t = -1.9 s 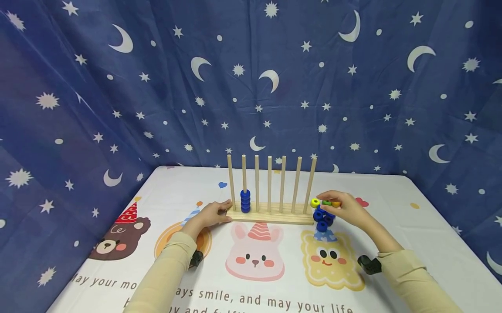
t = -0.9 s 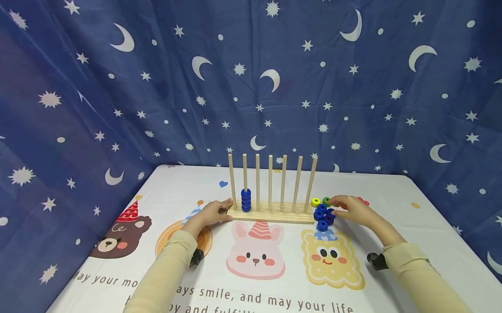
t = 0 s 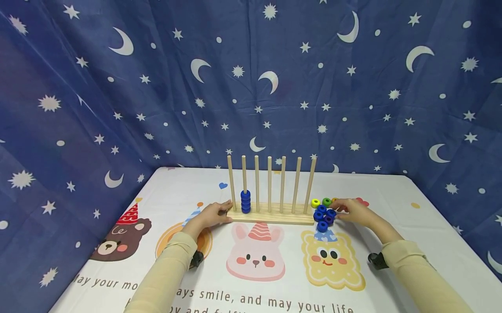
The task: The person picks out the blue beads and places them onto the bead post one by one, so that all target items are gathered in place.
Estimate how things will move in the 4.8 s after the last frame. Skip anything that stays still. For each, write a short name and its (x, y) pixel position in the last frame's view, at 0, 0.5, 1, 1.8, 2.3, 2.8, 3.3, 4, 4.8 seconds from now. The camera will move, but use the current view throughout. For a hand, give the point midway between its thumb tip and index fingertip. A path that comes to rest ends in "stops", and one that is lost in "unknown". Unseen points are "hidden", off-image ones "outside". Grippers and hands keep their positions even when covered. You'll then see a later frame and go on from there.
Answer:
blue bead: (331, 213) (331, 213) (331, 213) (332, 212) (333, 211) (331, 211) (326, 211) (318, 211) (306, 210)
right hand: (331, 214) (330, 215) (330, 216) (331, 215) (331, 212) (330, 211) (325, 211) (316, 211) (305, 210)

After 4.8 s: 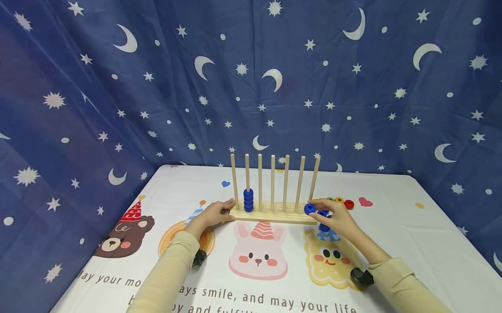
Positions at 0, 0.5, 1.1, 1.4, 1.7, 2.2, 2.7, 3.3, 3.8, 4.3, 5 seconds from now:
blue bead: (310, 209) (306, 207) (293, 201) (285, 196) (276, 186) (266, 174) (257, 160) (251, 151) stops
right hand: (309, 209) (305, 207) (293, 202) (284, 197) (276, 187) (265, 174) (256, 160) (248, 152) stops

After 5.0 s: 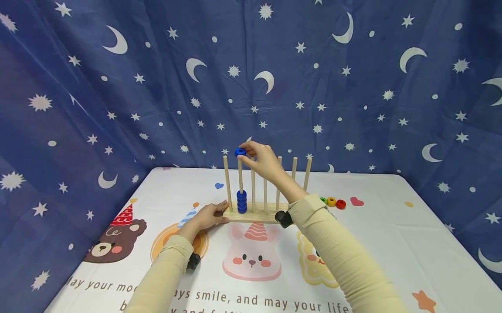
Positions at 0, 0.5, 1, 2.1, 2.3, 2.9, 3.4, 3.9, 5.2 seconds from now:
blue bead: (240, 152) (239, 158) (241, 188) stops
right hand: (238, 153) (238, 153) (237, 153) (238, 153) (239, 154) (246, 161) (259, 168) (272, 175) (312, 205)

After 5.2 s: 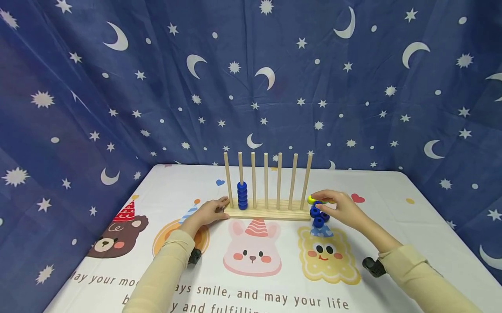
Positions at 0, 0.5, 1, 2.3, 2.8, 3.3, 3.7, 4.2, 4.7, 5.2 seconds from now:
blue bead: (318, 223) (318, 223) (318, 223) (318, 222) (315, 223) (315, 224) (313, 223) (308, 224) (301, 220) (289, 218)
right hand: (313, 202) (317, 213) (319, 221) (318, 224) (315, 225) (314, 226) (312, 225) (307, 225) (300, 221) (289, 218)

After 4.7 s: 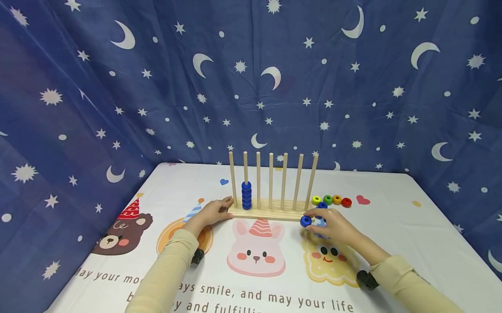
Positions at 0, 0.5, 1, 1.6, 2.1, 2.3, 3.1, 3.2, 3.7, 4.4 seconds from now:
blue bead: (306, 221) (294, 218) (282, 209) (267, 201) (260, 192) (257, 191) (251, 171) (250, 168) (246, 155) (244, 149)
right hand: (304, 222) (293, 218) (281, 209) (266, 201) (258, 193) (256, 191) (250, 172) (249, 169) (245, 156) (241, 148)

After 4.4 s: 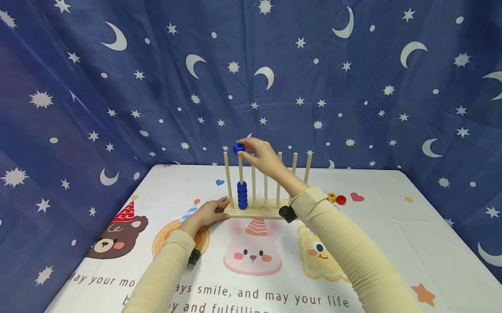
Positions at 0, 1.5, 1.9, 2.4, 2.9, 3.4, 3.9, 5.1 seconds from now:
blue bead: (238, 149) (241, 179) stops
right hand: (236, 148) (237, 151) (238, 148) (247, 142) (265, 138) (291, 139) (312, 152) (321, 188)

